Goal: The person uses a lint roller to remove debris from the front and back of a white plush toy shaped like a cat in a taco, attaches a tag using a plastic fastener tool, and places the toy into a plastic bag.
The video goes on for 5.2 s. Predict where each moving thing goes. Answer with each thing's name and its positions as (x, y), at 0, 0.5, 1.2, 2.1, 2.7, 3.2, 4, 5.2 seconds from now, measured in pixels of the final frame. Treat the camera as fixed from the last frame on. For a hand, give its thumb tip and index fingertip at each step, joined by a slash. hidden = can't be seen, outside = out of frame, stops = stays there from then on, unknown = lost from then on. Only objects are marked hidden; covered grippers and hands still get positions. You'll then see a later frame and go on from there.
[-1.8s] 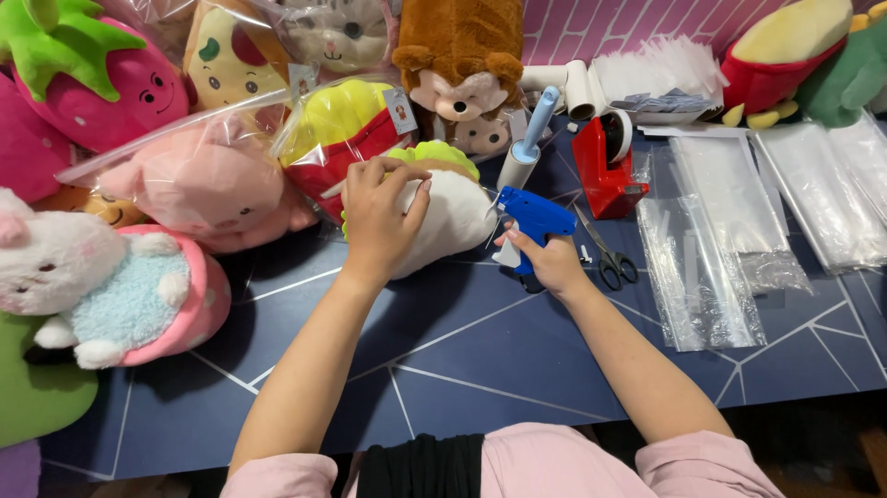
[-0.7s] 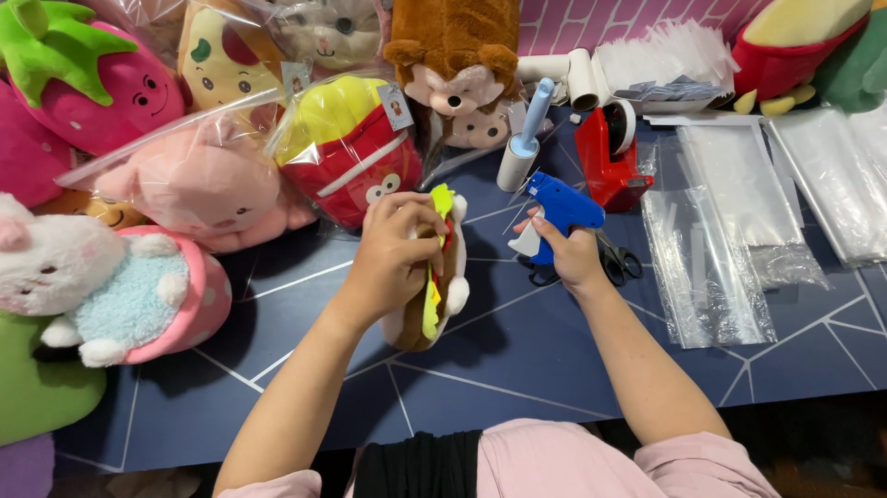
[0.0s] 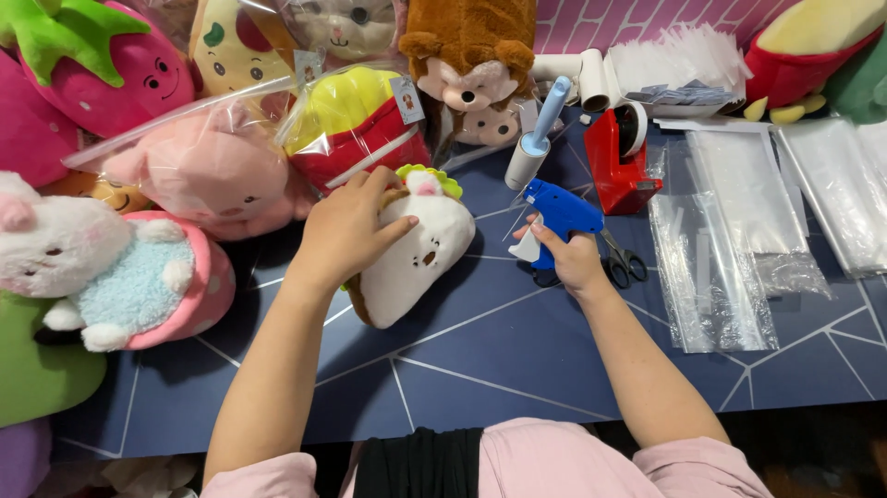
white cat-in-taco plush toy: (413, 252) (432, 255) (432, 260) (430, 279) (439, 279) (439, 275) (441, 278) (455, 275)
blue tagging gun: (560, 216) (540, 237) (522, 249) (524, 262) (544, 245) (542, 255) (526, 261) (531, 282)
small paper tag: (518, 202) (495, 226) (481, 238) (472, 245) (494, 232) (497, 249) (485, 246) hidden
left hand: (409, 226)/(400, 192) (437, 201)/(429, 196) (430, 206)/(440, 196) (440, 234)/(449, 222) (454, 235)/(439, 234) (465, 234)/(465, 222) (470, 239)/(466, 228) (471, 260)/(472, 242)
right hand: (530, 221)/(526, 222) (503, 253)/(505, 251) (499, 261)/(501, 260) (496, 274)/(499, 276) (515, 261)/(520, 263) (519, 275)/(524, 263) (505, 273)/(504, 270) (505, 277)/(506, 280)

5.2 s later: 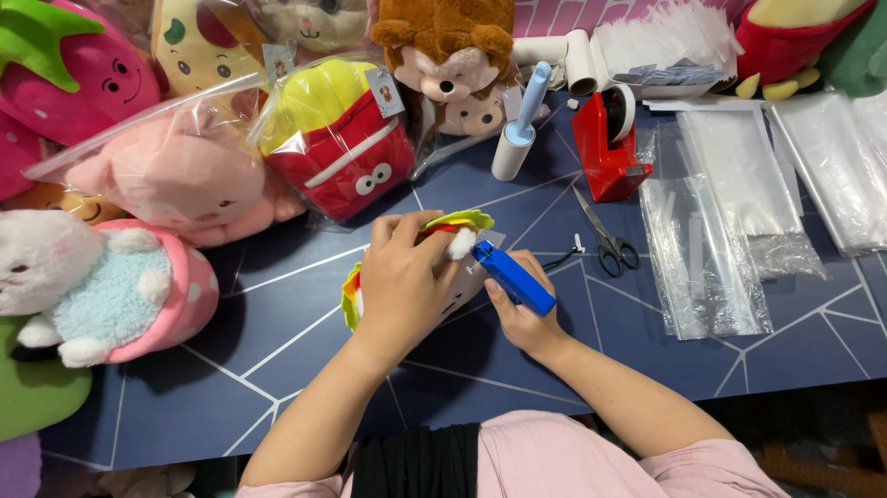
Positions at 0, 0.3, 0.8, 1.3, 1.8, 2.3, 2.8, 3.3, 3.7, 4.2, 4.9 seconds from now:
white cat-in-taco plush toy: (437, 274) (440, 275) (438, 281) (436, 283) (424, 281) (423, 277) (418, 275) (421, 279) (419, 269) (433, 262) (433, 256)
blue tagging gun: (516, 278) (517, 277) (525, 283) (526, 289) (515, 266) (519, 255) (549, 239) (559, 230) (571, 215) (571, 168) (551, 151)
small paper tag: hidden hidden hidden hidden (477, 229) (471, 232) (453, 216) (467, 225) (463, 212) (491, 223) (497, 225)
left hand: (453, 258)/(452, 240) (452, 265)/(458, 247) (458, 277)/(468, 262) (458, 278)/(465, 269) (426, 245)/(428, 232) (420, 238)/(418, 226) (408, 232)/(405, 217) (386, 267)/(405, 214) (390, 245)/(353, 196) (408, 279)/(367, 195) (407, 277)/(360, 200)
right hand: (489, 274)/(490, 277) (490, 272)/(489, 276) (485, 280)/(489, 285) (486, 277)/(502, 296) (483, 267)/(478, 274) (495, 265)/(487, 271) (523, 253)/(515, 260) (533, 236)/(526, 240) (563, 236)/(561, 213) (573, 195)/(591, 166) (561, 172)/(569, 136)

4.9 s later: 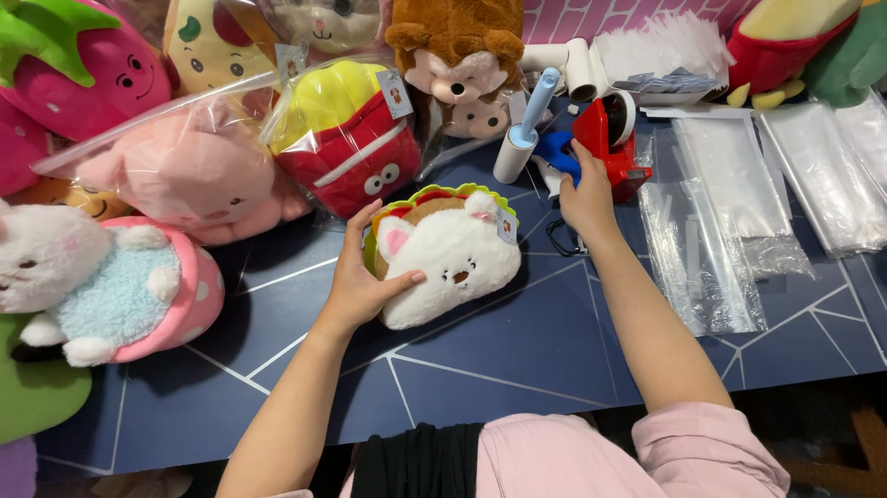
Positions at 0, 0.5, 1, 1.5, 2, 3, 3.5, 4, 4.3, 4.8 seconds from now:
white cat-in-taco plush toy: (443, 256) (440, 247) (415, 196) (410, 194) (410, 197) stops
small paper tag: (506, 225) (504, 220) (476, 189) stops
left hand: (422, 275)/(375, 199) (424, 277)/(382, 205) (385, 250)/(349, 195) (389, 244)/(354, 194) (375, 233)/(329, 193) (369, 229)/(347, 210) (361, 228)/(350, 212) (324, 221)/(325, 217) (331, 221)/(329, 220) (335, 226)/(334, 221)
right hand: (566, 175)/(574, 141) (512, 243)/(513, 201) (484, 199)/(486, 178) (482, 198)/(479, 185) (489, 197)/(484, 188) (586, 119)/(589, 113) (702, 186)/(702, 176) (720, 354)/(712, 358) (704, 340)/(703, 321) (706, 319)/(726, 334)

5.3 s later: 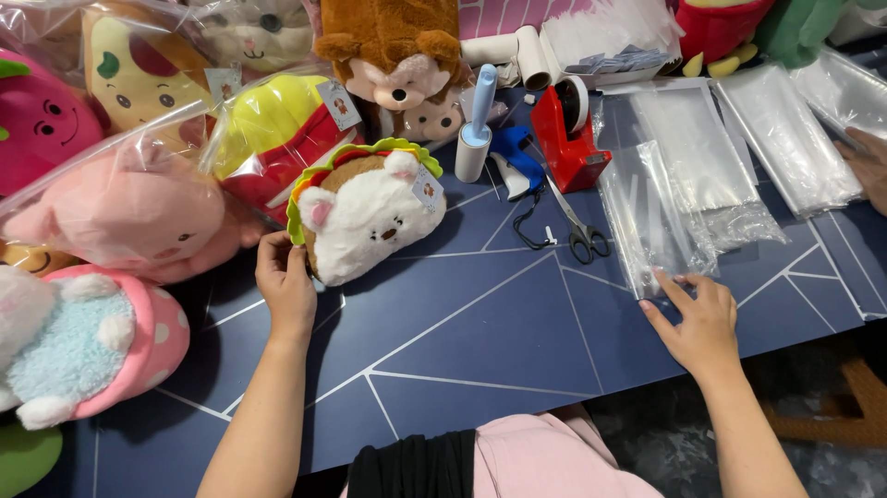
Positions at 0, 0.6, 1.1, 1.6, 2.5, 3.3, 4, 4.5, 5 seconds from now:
crinkled pack of clear bags: (657, 220) (696, 199) (708, 200) (725, 202) (637, 209) stops
single clear plastic bag: hidden hidden hidden hidden (446, 290) (446, 313) (444, 331) (438, 321) (434, 318)
left hand: (298, 243)/(298, 241) (299, 242)/(298, 240) (300, 242)/(302, 239) (299, 241)/(293, 234) (367, 284)/(343, 252) (372, 284)/(379, 275) (392, 327)/(375, 285) (389, 295)/(384, 275) (379, 283)/(381, 282)
right hand: (647, 307)/(655, 275) (757, 264)/(747, 252) unknown

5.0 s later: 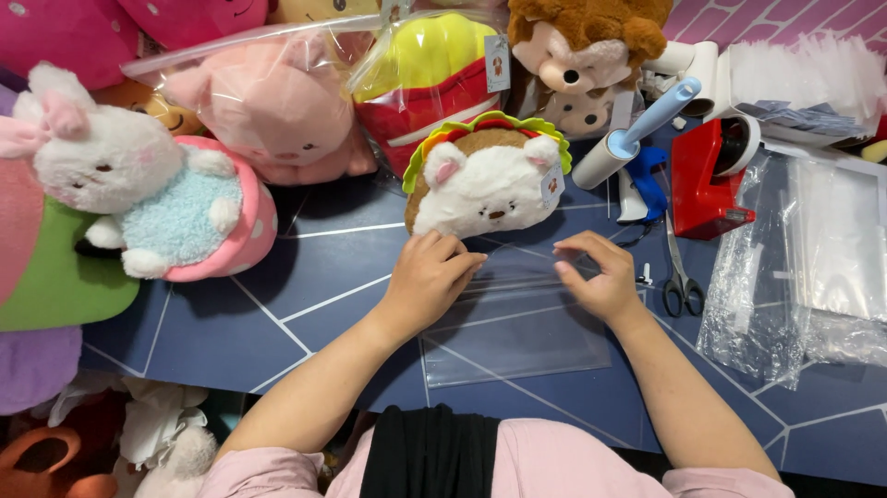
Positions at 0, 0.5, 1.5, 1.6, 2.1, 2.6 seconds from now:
single clear plastic bag: (513, 315) (511, 323) (511, 330) (511, 331) (512, 317) (493, 310)
left hand: (473, 262)/(476, 261) (475, 278)/(459, 284) (475, 281)/(467, 294) (468, 278)/(464, 291) (435, 255)/(446, 259) (411, 247)/(416, 249)
right hand: (557, 259)/(553, 250) (555, 255)/(550, 264) (605, 274)/(611, 285) (595, 277)/(599, 285) (578, 236)/(578, 242) (552, 223)/(550, 223)

